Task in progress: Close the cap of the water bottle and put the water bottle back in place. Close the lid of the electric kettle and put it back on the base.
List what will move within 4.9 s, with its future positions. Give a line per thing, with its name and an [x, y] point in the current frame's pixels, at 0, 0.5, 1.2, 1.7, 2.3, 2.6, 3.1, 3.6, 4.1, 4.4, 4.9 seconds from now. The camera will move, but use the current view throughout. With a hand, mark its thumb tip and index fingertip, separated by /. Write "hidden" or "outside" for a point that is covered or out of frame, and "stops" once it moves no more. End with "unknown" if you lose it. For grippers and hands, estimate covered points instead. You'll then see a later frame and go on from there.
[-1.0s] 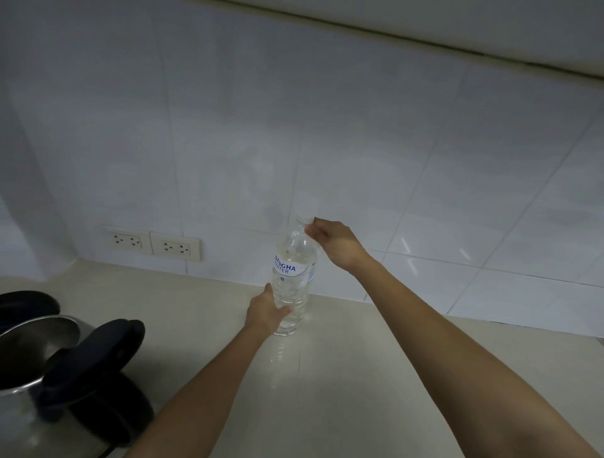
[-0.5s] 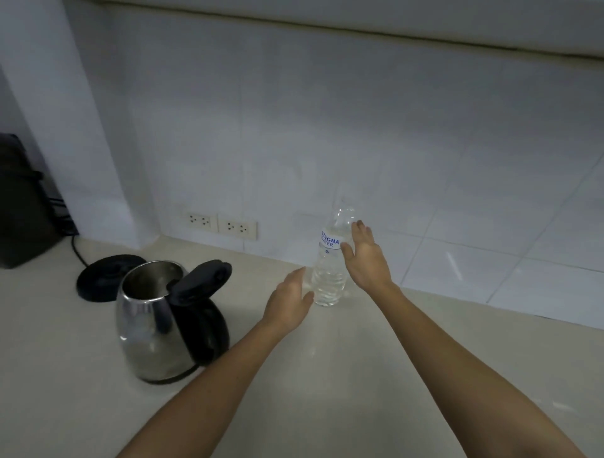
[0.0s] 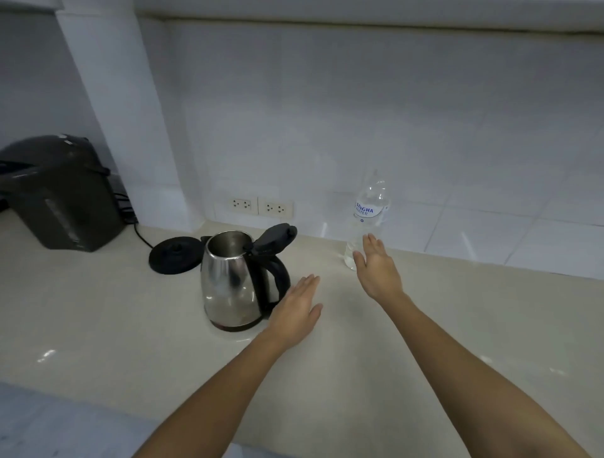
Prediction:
left hand: [319, 299]/[315, 271] [209, 337]/[203, 304] [214, 285]/[191, 256] [218, 279]/[208, 252] [221, 281]/[207, 246] stops
right hand: [358, 252]/[366, 236] [292, 283]/[305, 262] [266, 258]/[302, 233] [264, 243]/[300, 223] [264, 235]/[289, 216] [264, 235]/[288, 214] [232, 222]/[255, 194] [203, 239]/[226, 212] [208, 232]/[241, 217] [215, 231]/[245, 240] [226, 234]/[240, 243]

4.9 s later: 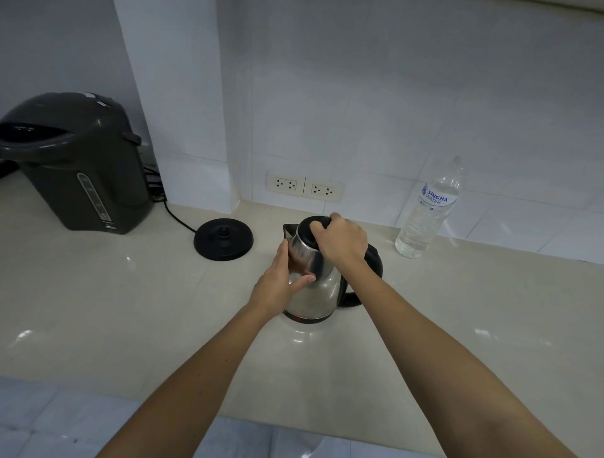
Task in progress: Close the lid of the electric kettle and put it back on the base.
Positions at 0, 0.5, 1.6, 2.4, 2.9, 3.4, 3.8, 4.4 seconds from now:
stainless steel electric kettle with black lid and handle: [313, 275] [313, 275] [314, 273] [253, 211] [224, 204] [219, 206] stops
left hand: [315, 275]/[286, 237] [314, 276]/[285, 238] [315, 283]/[285, 248] [248, 217]/[232, 208] [218, 206]/[208, 196] [209, 209]/[201, 198] [210, 211]/[200, 202] [216, 213]/[200, 203]
right hand: [319, 223]/[330, 233] [313, 224]/[329, 222] [363, 266]/[366, 260] [299, 195]/[302, 193] [264, 189]/[268, 187] [255, 200]/[261, 199] [255, 198]/[260, 195] [258, 201]/[266, 192]

